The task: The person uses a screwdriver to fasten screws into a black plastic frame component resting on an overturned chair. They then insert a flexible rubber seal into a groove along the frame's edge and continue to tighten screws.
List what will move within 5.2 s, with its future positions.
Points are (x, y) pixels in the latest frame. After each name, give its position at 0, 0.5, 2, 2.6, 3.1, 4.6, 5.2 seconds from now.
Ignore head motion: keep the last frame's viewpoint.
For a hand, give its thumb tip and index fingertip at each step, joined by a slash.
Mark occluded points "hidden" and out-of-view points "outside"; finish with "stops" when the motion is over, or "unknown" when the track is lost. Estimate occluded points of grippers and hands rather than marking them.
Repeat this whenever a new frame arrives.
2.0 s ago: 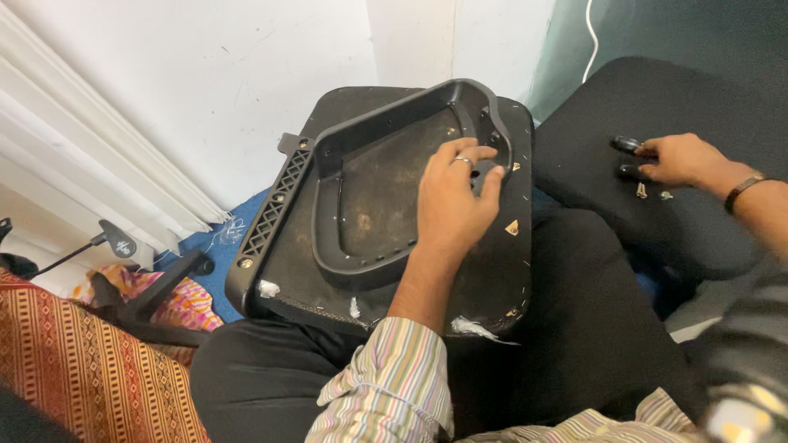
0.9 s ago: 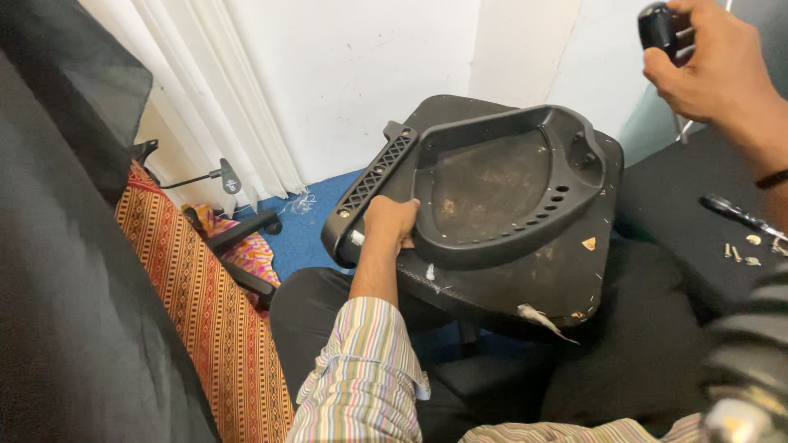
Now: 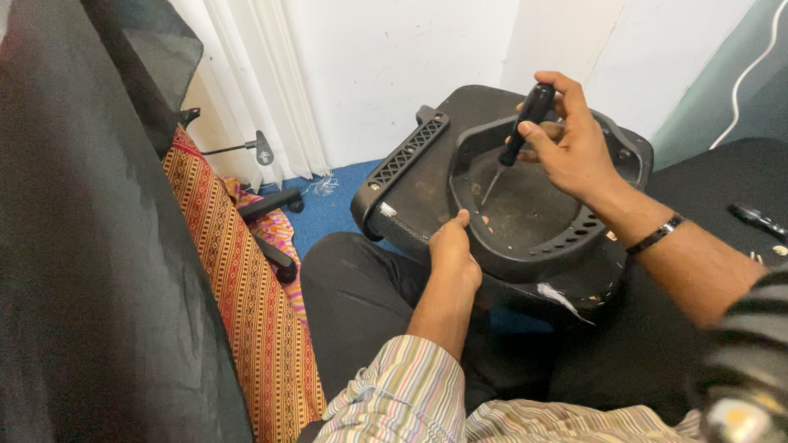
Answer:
black-handled screwdriver: (520, 135) (519, 135) (506, 139) (509, 139) (509, 139) (504, 145) (517, 128)
left hand: (463, 213)/(470, 214) (465, 211)/(475, 213) (469, 210)/(474, 216) (469, 210)/(476, 214) (477, 210)/(459, 212) (472, 218)/(454, 224) (475, 215)/(456, 224)
right hand: (523, 128)/(537, 77) (527, 123)/(543, 70) (527, 94)/(515, 81) (537, 89)/(522, 81) (524, 91)/(522, 76) (514, 100)/(513, 80) (524, 92)/(523, 58)

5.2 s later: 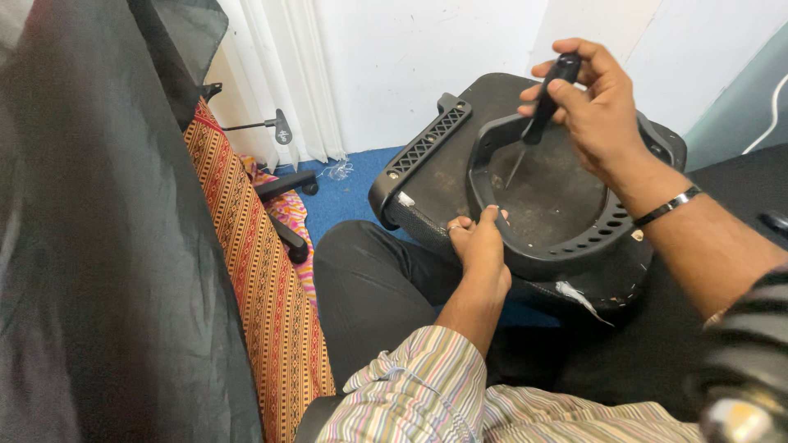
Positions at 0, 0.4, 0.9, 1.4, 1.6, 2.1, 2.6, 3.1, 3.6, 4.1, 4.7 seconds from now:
black-handled screwdriver: (542, 118) (525, 173) (520, 185) (518, 185) (524, 178) (548, 167) (559, 208) (573, 142) (550, 141) (540, 141) (534, 138)
black plastic armrest frame: (566, 190) (567, 185) (570, 184) (571, 185) (572, 183) (569, 184) (559, 178) stops
left hand: (490, 208)/(470, 216) (491, 207)/(471, 214) (492, 205)/(474, 214) (494, 206)/(474, 213) (495, 206)/(476, 213) (493, 206)/(475, 212) (486, 193)/(488, 202) (491, 219)/(491, 222) (496, 222)/(485, 226) (495, 221)/(483, 225) (494, 219)/(491, 223)
right hand: (552, 81)/(554, 45) (489, 194)/(487, 185) (506, 206)/(510, 209) (504, 206)/(512, 205) (512, 196)/(512, 192) (530, 188)/(527, 184) (546, 250)/(541, 231) (577, 101)/(578, 64) (549, 106)/(566, 65) (538, 107)/(550, 59) (523, 112)/(541, 57)

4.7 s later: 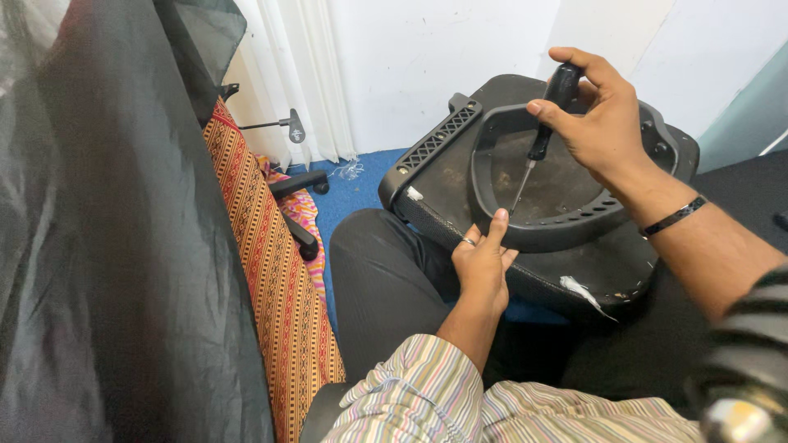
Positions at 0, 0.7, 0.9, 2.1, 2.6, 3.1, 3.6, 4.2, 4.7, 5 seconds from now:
right hand: (533, 109)/(551, 57) (544, 114)/(548, 59) (536, 111)/(545, 60) (562, 93)/(552, 75) (552, 89)/(556, 71) (567, 75)/(557, 72) (562, 86)/(556, 74) (561, 87)/(559, 68) (561, 82)/(561, 67) (571, 80)/(565, 60)

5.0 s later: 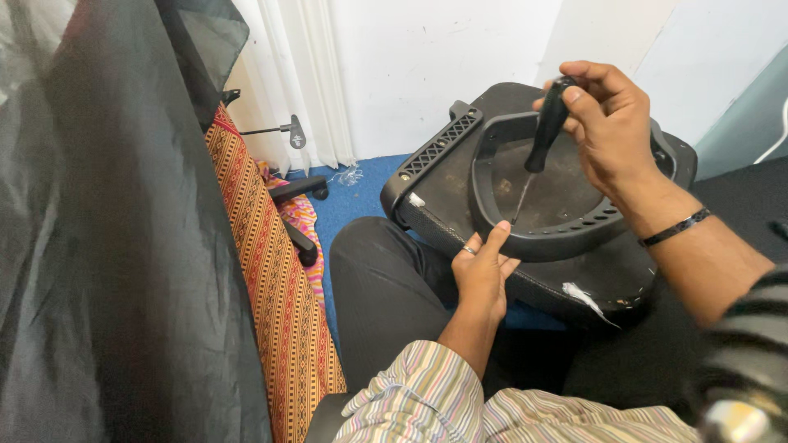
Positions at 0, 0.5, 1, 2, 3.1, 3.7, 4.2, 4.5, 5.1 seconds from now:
black-handled screwdriver: (540, 149) (548, 149) (547, 150) (532, 197) (553, 146) (552, 147) (544, 147) (542, 146) (564, 125)
right hand: (569, 89)/(564, 69) (576, 90)/(569, 72) (564, 99)/(558, 77) (513, 224)/(522, 226) (558, 112)/(562, 76) (558, 110)/(564, 76) (556, 114)/(546, 65) (560, 102)/(547, 70) (569, 87)/(569, 49)

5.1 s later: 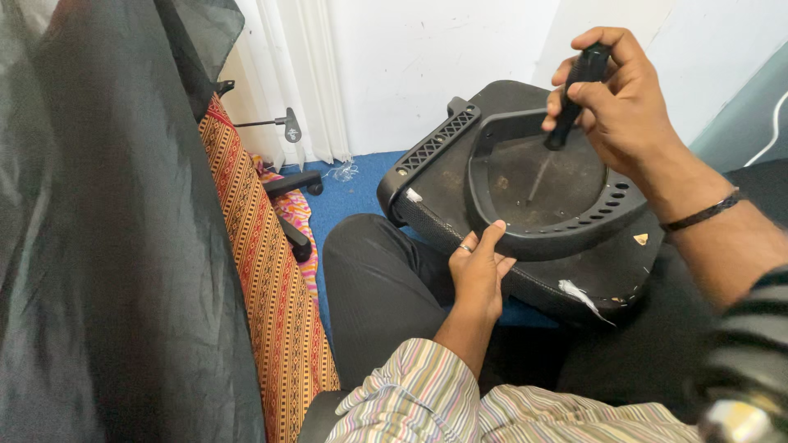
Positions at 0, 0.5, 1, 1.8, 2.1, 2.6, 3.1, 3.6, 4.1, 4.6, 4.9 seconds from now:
black-handled screwdriver: (565, 123) (570, 153) (535, 201) (528, 203) (527, 205) (525, 203) (528, 202) (539, 180) (561, 164) (570, 213) (549, 195)
left hand: (500, 224)/(498, 228) (499, 223)/(496, 225) (499, 224)/(498, 225) (499, 223)/(498, 227) (499, 223)/(499, 226) (500, 224)/(498, 226) (499, 225)/(499, 228) (500, 223)/(498, 228) (497, 225)/(499, 228) (475, 195)/(479, 206) (504, 202)/(507, 219)
right hand: (571, 85)/(571, 47) (572, 96)/(561, 74) (513, 223)/(521, 228) (515, 220)/(517, 222) (513, 220)/(518, 222) (517, 221)/(519, 226) (514, 223)/(518, 227) (522, 198)/(522, 198) (549, 182)/(548, 183) (561, 254)/(550, 223) (527, 229)/(530, 208)

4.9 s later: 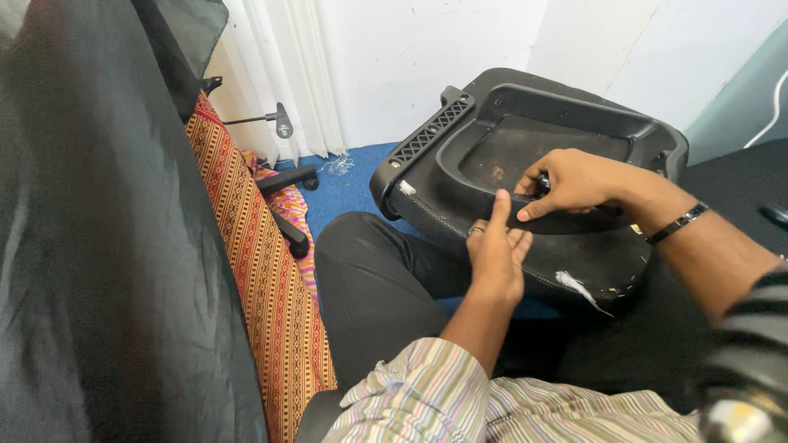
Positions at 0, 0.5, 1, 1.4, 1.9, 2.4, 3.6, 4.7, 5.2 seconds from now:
black-handled screwdriver: (543, 185) (584, 153) (568, 138) (556, 140) (550, 148) (532, 152) (545, 148) stops
black plastic armrest frame: (552, 160) (548, 171) (543, 180) (540, 184) (558, 201) (556, 201) (566, 203) stops
black chair seat: (533, 186) (533, 186) (533, 186) (530, 195) (544, 200) stops
left hand: (498, 193)/(502, 211) (522, 207)/(510, 220) (512, 214)/(500, 230) (496, 216)/(488, 233) (476, 216)/(466, 228) (475, 223)/(465, 230) (487, 223)/(472, 232) (488, 222)/(484, 233) (488, 221)/(474, 235)
right hand: (522, 220)/(525, 199) (598, 115)/(585, 79) (590, 98)/(601, 57) (573, 105)/(581, 61) (567, 118)/(578, 71) (544, 116)/(554, 75) (582, 84)/(572, 71) (570, 87)/(568, 69) (595, 85)/(575, 70)

